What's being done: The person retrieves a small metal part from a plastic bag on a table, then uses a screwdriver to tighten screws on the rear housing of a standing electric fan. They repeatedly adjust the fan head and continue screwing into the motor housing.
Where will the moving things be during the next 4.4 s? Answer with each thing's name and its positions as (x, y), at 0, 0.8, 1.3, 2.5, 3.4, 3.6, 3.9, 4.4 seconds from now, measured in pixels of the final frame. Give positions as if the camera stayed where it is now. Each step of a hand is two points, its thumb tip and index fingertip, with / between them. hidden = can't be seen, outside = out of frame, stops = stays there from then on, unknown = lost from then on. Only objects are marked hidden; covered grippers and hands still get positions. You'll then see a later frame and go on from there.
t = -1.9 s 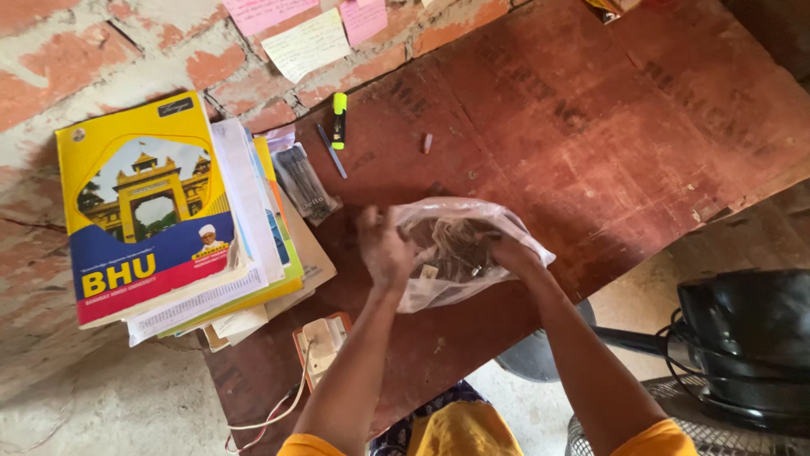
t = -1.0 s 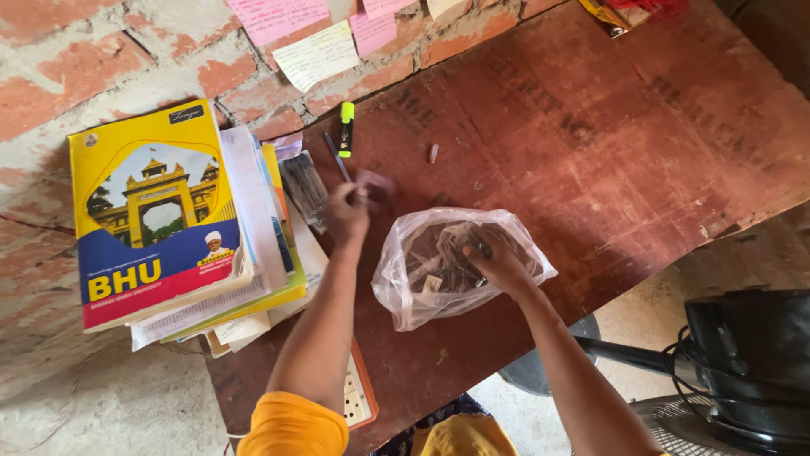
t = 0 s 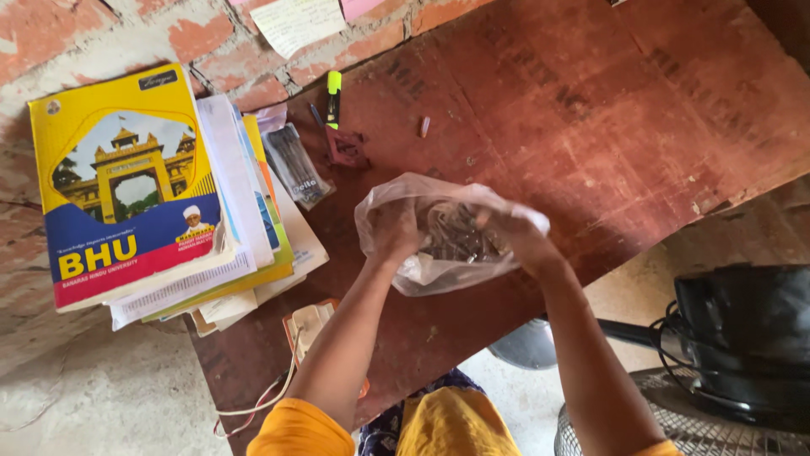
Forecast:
translucent plastic bag of hardware: (445, 236) (443, 265) (436, 280) (440, 279) (420, 277) (427, 277) (426, 282) (430, 284)
left hand: (429, 228)/(418, 190) (404, 251)/(401, 228) (396, 299)/(390, 266) (405, 289)/(413, 275) (426, 309)/(427, 288) (414, 313)/(417, 302) (405, 319)/(405, 311) (413, 338)/(411, 311)
right hand: (492, 223)/(479, 216) (478, 238)/(477, 238) (477, 261)/(482, 243) (463, 271)/(462, 256) (450, 307)/(462, 265) (469, 288)/(470, 276) (450, 268)/(451, 260) (448, 282)/(447, 269)

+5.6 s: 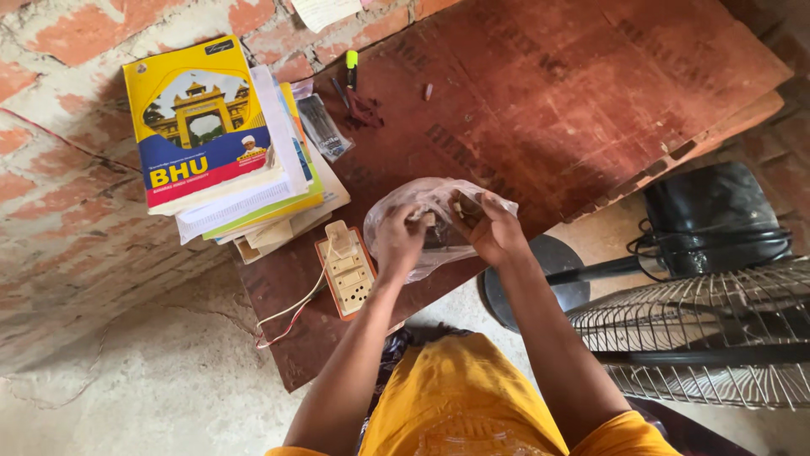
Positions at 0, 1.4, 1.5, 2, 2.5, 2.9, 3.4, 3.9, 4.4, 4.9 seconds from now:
small metal part: (461, 210) (452, 215) (455, 214) (454, 218) (415, 221) (409, 227) (421, 227) (440, 229) (451, 240) (448, 248)
left hand: (427, 218)/(420, 206) (449, 244)/(447, 240) (454, 242)/(450, 242) (455, 245)/(449, 205) (421, 233)/(415, 205) (418, 233)/(414, 217) (434, 221)/(433, 213) (466, 243)/(449, 221) (445, 246)/(448, 226) (449, 271)/(450, 238)
right hand: (484, 193)/(471, 189) (461, 215)/(452, 203) (463, 213)/(454, 200) (475, 210)/(462, 197) (444, 215)/(429, 205) (441, 227)/(428, 215) (445, 231)/(437, 219) (469, 238)/(465, 219) (470, 248)/(465, 219) (456, 257)/(460, 225)

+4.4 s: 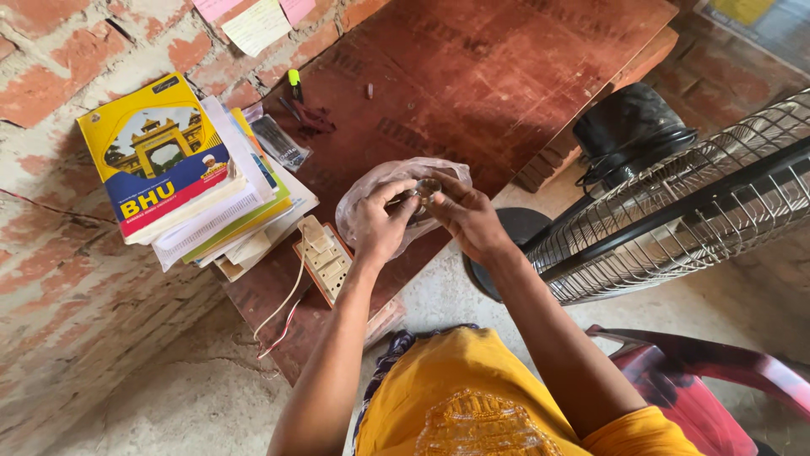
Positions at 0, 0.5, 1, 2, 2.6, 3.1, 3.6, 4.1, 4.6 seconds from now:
small metal part: (421, 194) (420, 200) (409, 209) (418, 201) (412, 186) (407, 205) (412, 209) (406, 204) (407, 198)
left hand: (417, 199)/(416, 181) (424, 215)/(419, 190) (413, 218)/(413, 205) (415, 215)/(409, 180) (412, 212)/(409, 196) (417, 212)/(405, 158) (412, 223)/(414, 180) (413, 225)/(408, 182) (419, 212)/(416, 182)
right hand: (439, 197)/(431, 175) (429, 207)/(427, 180) (429, 212)/(427, 204) (434, 200)/(426, 182) (437, 184)/(428, 177) (422, 186)/(416, 190) (421, 183)/(413, 189) (420, 201)/(416, 185) (427, 185)/(420, 175)

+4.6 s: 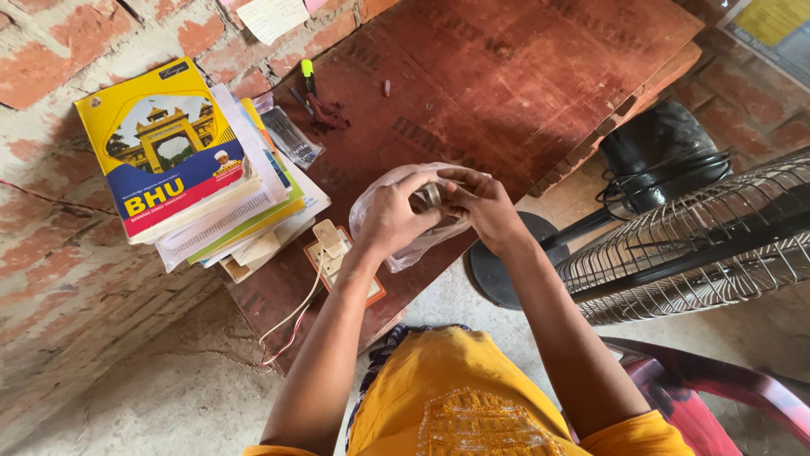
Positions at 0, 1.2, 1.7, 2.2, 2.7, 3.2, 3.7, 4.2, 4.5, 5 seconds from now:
small metal part: (428, 196) (433, 186) (432, 188) (441, 195) (454, 202) (460, 202) (457, 217) (443, 217) (434, 216) (427, 217)
left hand: (442, 213)/(439, 181) (429, 193)/(430, 178) (405, 187)/(420, 180) (427, 186)/(431, 177) (441, 195)/(446, 191) (444, 201)/(450, 186) (469, 247)/(463, 184) (455, 245)/(441, 185) (447, 247)/(438, 187) (437, 243)/(435, 203)
right hand: (448, 184)/(440, 173) (444, 183)/(441, 169) (440, 182)/(438, 172) (448, 178)/(442, 187) (469, 184)/(458, 189) (468, 183)/(460, 193) (476, 186)/(475, 197) (461, 189)/(445, 193) (453, 194)/(440, 194) (448, 201)/(442, 198)

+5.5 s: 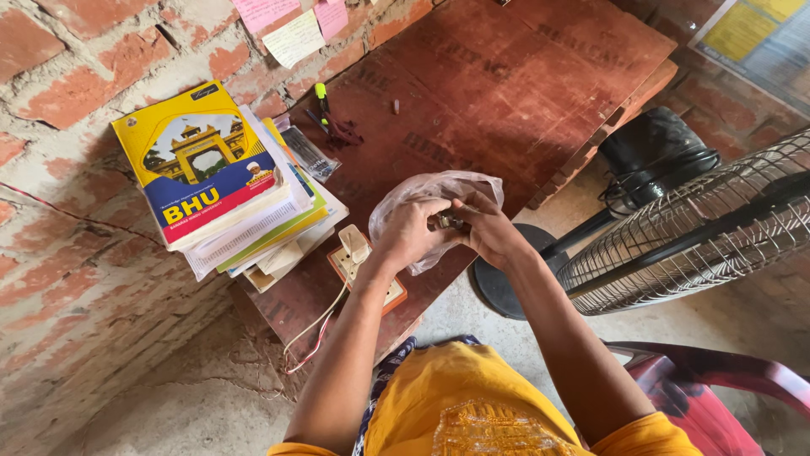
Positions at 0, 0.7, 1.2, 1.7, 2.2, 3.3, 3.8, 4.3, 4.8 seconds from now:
small metal part: (444, 222) (456, 213) (459, 206) (461, 194) (459, 191) (467, 179) (461, 178) (452, 170) (446, 175)
left hand: (459, 236)/(458, 203) (467, 230)/(459, 162) (469, 221)/(473, 180) (463, 205)/(460, 189) (465, 197)/(463, 180) (473, 202)/(474, 166) (471, 194)/(465, 155) (467, 171)/(460, 162) (455, 181)/(447, 158)
right hand: (458, 200)/(451, 201) (464, 195)/(461, 194) (470, 189)/(459, 188) (473, 178)/(460, 180) (476, 181)/(465, 174) (469, 177)/(460, 150) (477, 171)/(458, 160) (468, 179)/(451, 163) (459, 182)/(449, 163)

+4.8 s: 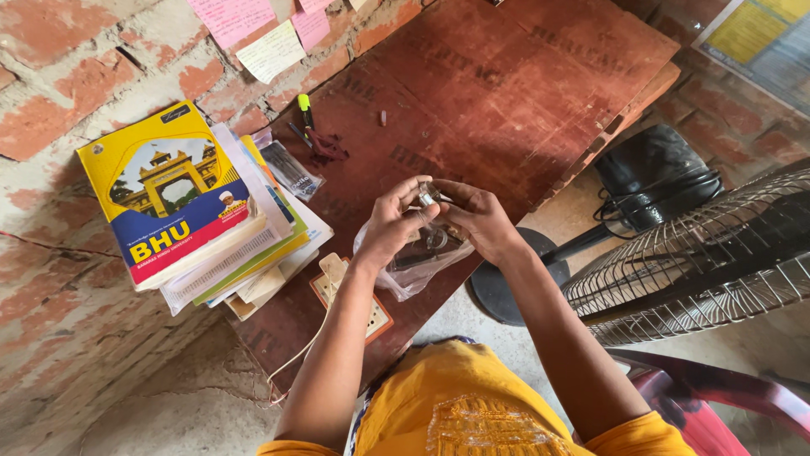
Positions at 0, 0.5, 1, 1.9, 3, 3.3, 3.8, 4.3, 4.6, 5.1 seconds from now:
translucent plastic bag of hardware: (415, 248) (415, 248) (415, 248) (420, 231) stops
small metal part: (428, 198) (422, 201) (420, 221) (423, 222) hidden hidden hidden hidden hidden hidden
left hand: (436, 207)/(429, 178) (424, 215)/(421, 183) (423, 217)/(425, 204) (425, 224)/(428, 213) (407, 232)/(409, 229) (405, 236)/(403, 224) (409, 256)/(416, 245) (407, 256)/(403, 247) (406, 242)/(400, 238) (400, 239)/(394, 239)
right hand: (441, 206)/(432, 183) (444, 205)/(432, 190) (434, 223)/(429, 224) (434, 224)/(430, 215) (448, 244)/(445, 237) (454, 253)/(447, 244) (458, 265)/(451, 256) (458, 260)/(455, 251) (459, 247)/(451, 241) (455, 257)/(452, 249)

